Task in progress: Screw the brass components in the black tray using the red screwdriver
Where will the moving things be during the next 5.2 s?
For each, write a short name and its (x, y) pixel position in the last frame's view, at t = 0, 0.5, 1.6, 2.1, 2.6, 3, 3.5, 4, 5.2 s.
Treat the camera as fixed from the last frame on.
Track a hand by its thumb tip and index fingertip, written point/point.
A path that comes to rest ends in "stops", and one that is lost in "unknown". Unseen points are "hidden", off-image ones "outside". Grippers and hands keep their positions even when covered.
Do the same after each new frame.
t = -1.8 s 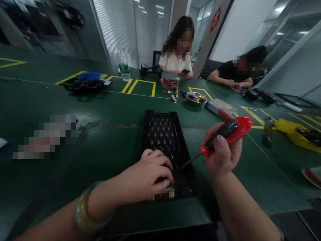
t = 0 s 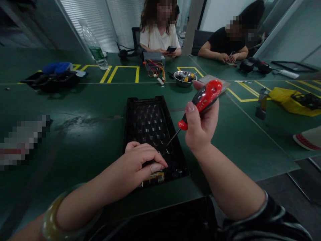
red and black screwdriver: (195, 110) (189, 112) (201, 125) (195, 129) (188, 133) (182, 137) (181, 139) (181, 140) (200, 124)
left hand: (161, 165)/(165, 168) (164, 167)/(166, 171) (166, 165)/(167, 167) (165, 168)/(167, 167) (166, 173)/(166, 172) (166, 175)/(166, 172) stops
right hand: (189, 104)/(196, 86) (179, 112)/(186, 91) (200, 124)/(192, 87) unknown

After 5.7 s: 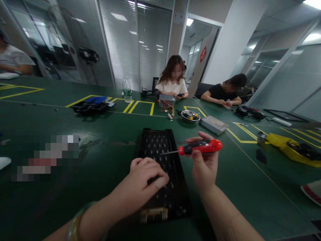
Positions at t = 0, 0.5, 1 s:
red and black screwdriver: (193, 148) (165, 164) (164, 166)
left hand: (167, 179)/(168, 181) (151, 154)/(153, 156) (140, 156)/(140, 139)
right hand: (193, 148)/(200, 135) (171, 167)/(156, 165) (174, 153)/(178, 143)

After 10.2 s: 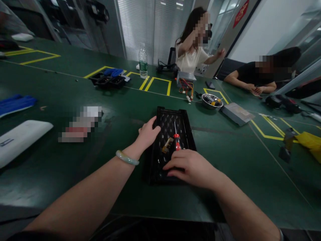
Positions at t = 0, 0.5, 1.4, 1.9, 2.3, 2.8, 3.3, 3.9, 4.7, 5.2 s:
red and black screwdriver: (177, 141) (177, 141) (177, 141) (177, 141) (177, 141) (177, 141) (177, 141) (177, 141) (178, 142) (224, 137)
small brass-colored board with ports: (168, 145) (168, 145) (175, 140) (173, 147) (169, 173) (168, 180) (168, 180) (168, 180) (172, 180) (172, 180)
left hand: (158, 126)/(156, 117) (165, 130)/(164, 117) (171, 144)/(173, 140) (176, 151)/(182, 136) (167, 128)/(169, 121) (169, 129)/(171, 124) stops
right hand: (169, 173)/(166, 170) (167, 172)/(163, 172) (186, 141)/(184, 138) (183, 146)/(181, 146) (178, 168)/(177, 169) (177, 176)/(176, 178) (176, 177)/(176, 179) (175, 177)/(173, 179) (185, 150)/(175, 147) (234, 141)/(234, 126)

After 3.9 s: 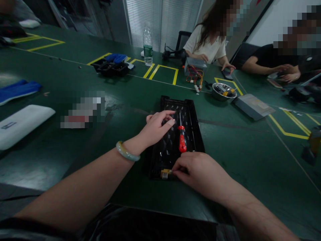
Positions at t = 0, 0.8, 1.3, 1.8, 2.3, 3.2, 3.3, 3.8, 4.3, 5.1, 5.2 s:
red and black screwdriver: (182, 137) (182, 134) (241, 130) (228, 133) (217, 135) (209, 141) (210, 142) (212, 154) (209, 150) (213, 151) (225, 150)
left hand: (173, 121)/(175, 114) (172, 120)/(174, 113) (172, 120)/(174, 114) (173, 122)/(176, 117) (179, 133)/(181, 138) (177, 132)/(179, 136) (177, 132)/(179, 136) (178, 135)/(179, 137) (169, 162)/(169, 165) (163, 164)/(164, 167) (163, 164)/(164, 167)
right hand: (177, 172)/(175, 173) (189, 143)/(178, 139) (256, 134)/(258, 115) unknown

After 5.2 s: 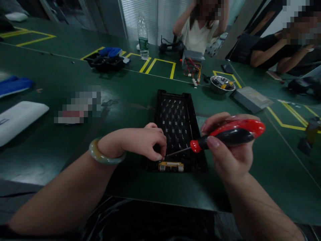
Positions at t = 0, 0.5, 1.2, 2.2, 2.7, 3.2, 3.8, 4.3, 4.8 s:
red and black screwdriver: (220, 138) (217, 135) (231, 127) (234, 131) (237, 134) (245, 146) (250, 148) (249, 137) (242, 134)
left hand: (161, 157)/(161, 160) (168, 150)/(168, 153) (174, 152)/(172, 151) (178, 157)/(179, 158) (179, 158)/(182, 158) (180, 159)/(183, 158) (179, 158)/(181, 159) (182, 160)/(180, 161) (183, 160)/(180, 161)
right hand: (206, 141)/(233, 122) (198, 137)/(227, 125) (221, 120)/(244, 115) (219, 126)/(248, 117) (221, 131)/(251, 118) (219, 148)/(262, 129) (222, 151)/(271, 131) (237, 133)/(267, 118) (228, 127)/(253, 120)

